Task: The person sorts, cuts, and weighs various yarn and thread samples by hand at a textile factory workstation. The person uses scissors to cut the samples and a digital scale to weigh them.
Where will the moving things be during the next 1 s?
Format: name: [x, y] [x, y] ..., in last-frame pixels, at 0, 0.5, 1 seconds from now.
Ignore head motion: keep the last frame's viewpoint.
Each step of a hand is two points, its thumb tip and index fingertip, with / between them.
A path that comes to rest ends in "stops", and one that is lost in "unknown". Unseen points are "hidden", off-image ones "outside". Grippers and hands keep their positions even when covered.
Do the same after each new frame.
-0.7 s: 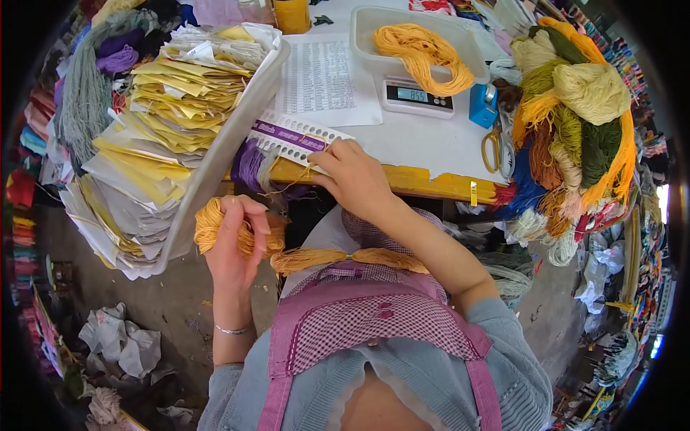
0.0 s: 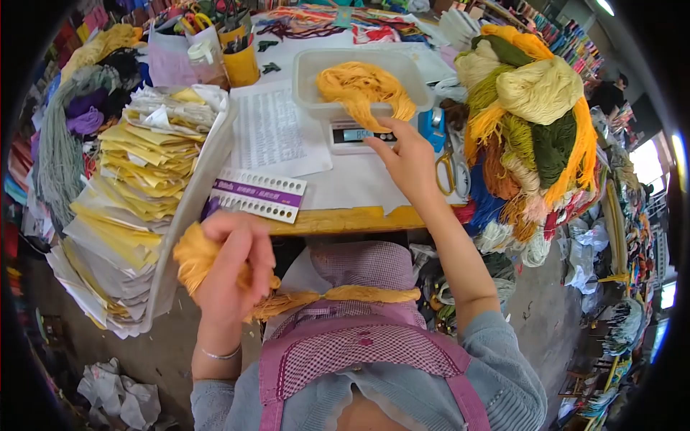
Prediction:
golden yellow yarn skein: [203, 259] [289, 181] [284, 181]
looped golden yellow yarn skein: [364, 91] [353, 94] [351, 96]
left hand: [238, 230]/[250, 210] [340, 134]/[348, 135] [335, 137]/[340, 137]
right hand: [365, 144]/[376, 127] [360, 132]/[358, 145] [360, 135]/[354, 141]

